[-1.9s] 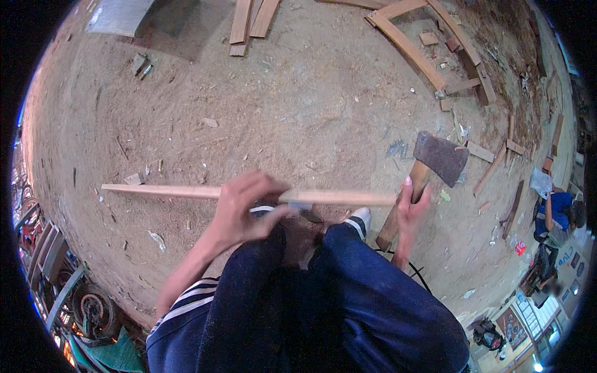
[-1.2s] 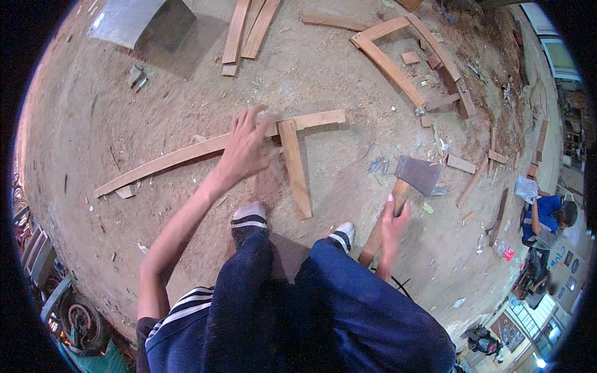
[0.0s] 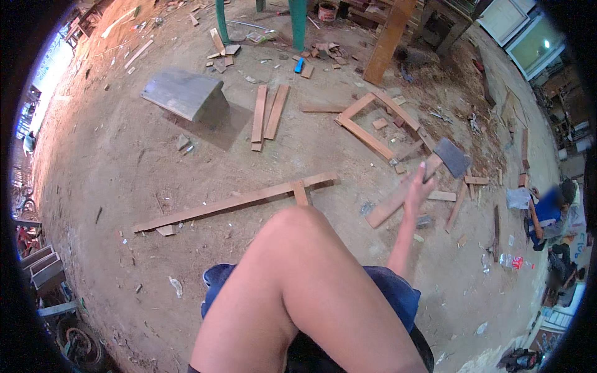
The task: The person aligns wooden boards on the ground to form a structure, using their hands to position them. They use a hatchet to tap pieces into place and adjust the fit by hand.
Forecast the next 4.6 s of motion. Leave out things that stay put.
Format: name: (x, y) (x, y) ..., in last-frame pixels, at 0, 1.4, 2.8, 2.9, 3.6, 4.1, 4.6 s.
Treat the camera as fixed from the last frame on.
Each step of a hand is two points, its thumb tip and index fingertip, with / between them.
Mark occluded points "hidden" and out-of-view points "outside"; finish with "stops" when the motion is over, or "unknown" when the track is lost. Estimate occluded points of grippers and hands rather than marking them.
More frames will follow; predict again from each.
wooden-handled hatchet: (420, 177) (387, 259) (390, 231) (392, 235) stops
small bunch of metal nails: hidden (362, 204) (325, 211) (308, 196) (256, 171) (247, 169) (243, 170)
left hand: outside (353, 203)/(354, 200) (324, 222)/(329, 216) (306, 201)/(310, 198) (250, 169)/(252, 171) (240, 166)/(244, 164) (239, 166)/(246, 163)
right hand: (422, 165)/(421, 166) (381, 259)/(386, 261) (389, 239)/(400, 235) (390, 238)/(400, 233) (371, 236)/(379, 228) (364, 235)/(371, 227) (338, 243)/(343, 237)

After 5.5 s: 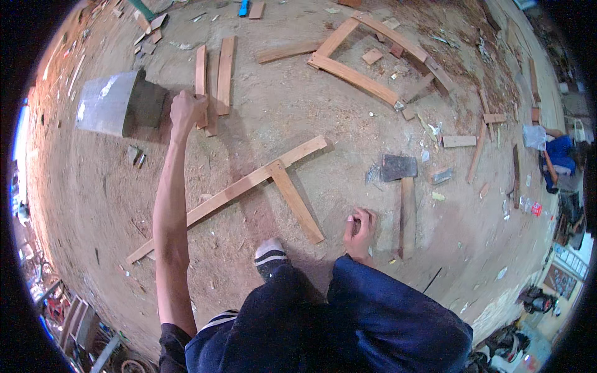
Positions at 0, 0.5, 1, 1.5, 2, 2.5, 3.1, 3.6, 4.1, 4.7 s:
short reddish wooden slat: (201, 82) (222, 168) (249, 186) (217, 232) (200, 252) (232, 222) (229, 225) (225, 233) stops
left hand: (202, 96)/(194, 99) (235, 197)/(232, 185) (262, 215)/(251, 203) (235, 250)/(225, 251) (218, 264)/(209, 266) (247, 248)/(232, 246) (233, 206)/(207, 195) (219, 211)/(196, 195) (206, 208)/(194, 197) (205, 207)/(197, 200)
right hand: (350, 218)/(355, 209) (357, 214)/(363, 205) (361, 213)/(367, 205) (357, 217)/(362, 207) stops

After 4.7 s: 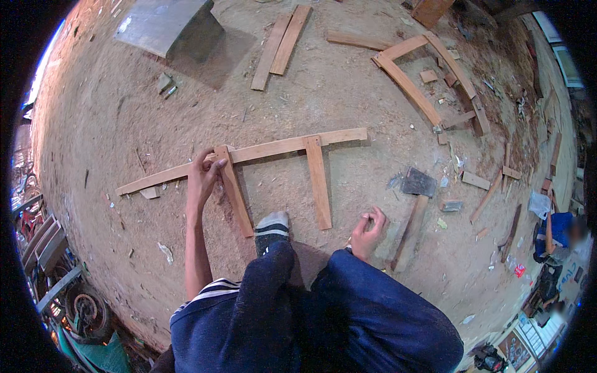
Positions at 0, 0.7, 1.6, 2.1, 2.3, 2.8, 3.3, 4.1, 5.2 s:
short reddish wooden slat: (234, 191) (237, 191) (238, 197) (241, 191) (239, 193) (237, 193) (244, 191) (247, 191) (243, 196)
left hand: (223, 160)/(215, 150) (227, 165)/(215, 154) (246, 188)/(229, 184) (248, 178)/(233, 175) (246, 179)/(229, 177) (247, 191)/(228, 184) (249, 192)/(235, 185) (251, 191)/(237, 188) (240, 164)/(225, 160)

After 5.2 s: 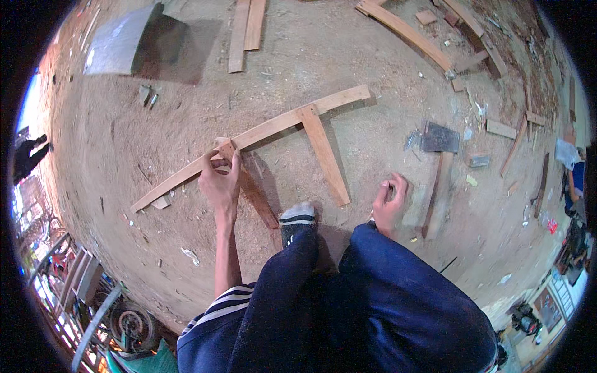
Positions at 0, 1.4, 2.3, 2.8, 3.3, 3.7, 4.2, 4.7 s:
left hand: (238, 153)/(223, 152) (242, 153)/(222, 134) (233, 152)/(224, 139) stops

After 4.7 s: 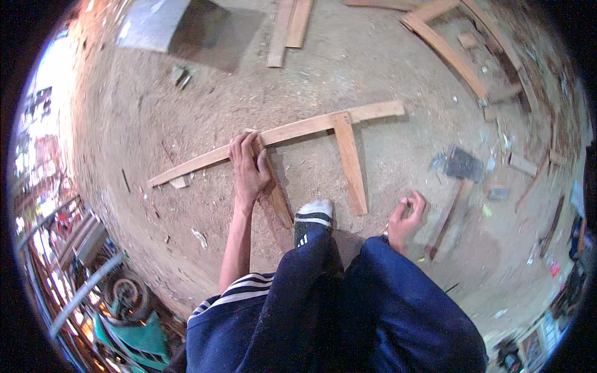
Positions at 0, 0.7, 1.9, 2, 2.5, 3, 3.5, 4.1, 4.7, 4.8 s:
short reddish wooden slat: (272, 185) (263, 188) (263, 188) (264, 188) (251, 185) (232, 179) (254, 186) (259, 189) stops
short light-orange wooden slat: (299, 21) (299, 21) (299, 21) (299, 21) (299, 21) (299, 21) (299, 21) (303, 5) (335, 39) (358, 88)
left hand: (262, 151)/(253, 133) (276, 163)/(252, 145) (272, 164)/(249, 144) (273, 164)/(249, 144) (259, 158)/(238, 141) (233, 148)/(207, 135) (260, 160)/(235, 142) (304, 35)/(293, 28) (314, 95)/(315, 84) (335, 146)/(333, 132)
right hand: (403, 199)/(412, 191) (408, 200)/(416, 190) (406, 198)/(415, 190) (406, 198)/(416, 190) (405, 197)/(414, 190) (407, 198)/(416, 189) (405, 199)/(415, 191) (404, 200)/(413, 192) (406, 197)/(417, 188) (386, 185)/(398, 167)

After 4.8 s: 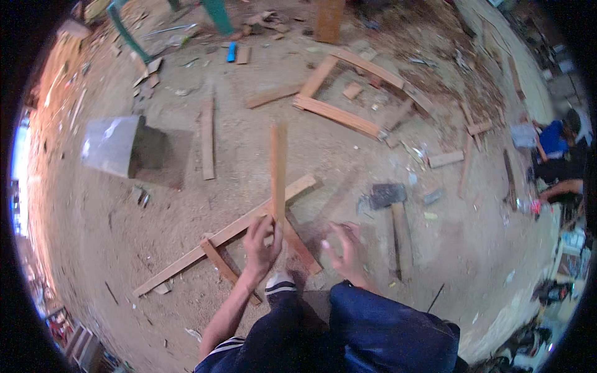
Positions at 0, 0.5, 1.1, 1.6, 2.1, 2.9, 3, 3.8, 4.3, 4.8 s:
short reddish wooden slat: (229, 272) (224, 272) (168, 237) (162, 182) stops
short light-orange wooden slat: (278, 177) (323, 228) (326, 214) (293, 235) (208, 269) (219, 278) (222, 278) (266, 266) (291, 264) (293, 263)
left hand: (277, 227)/(272, 217) (231, 264)/(209, 263) (174, 238)/(163, 234) (287, 243)/(291, 237) (207, 257)/(211, 256) (215, 276)/(215, 267) (214, 277)/(218, 264) (257, 264)/(271, 259) (279, 268)/(297, 265) (287, 268)/(295, 262)
right hand: (327, 241)/(332, 224) (311, 244)/(303, 236) (328, 243)/(340, 218) (298, 269)/(311, 236) (314, 258)/(320, 230) (339, 241)/(348, 219) (339, 241)/(348, 220) (298, 250)/(300, 240) (297, 247)/(292, 242) (303, 242)/(299, 242)

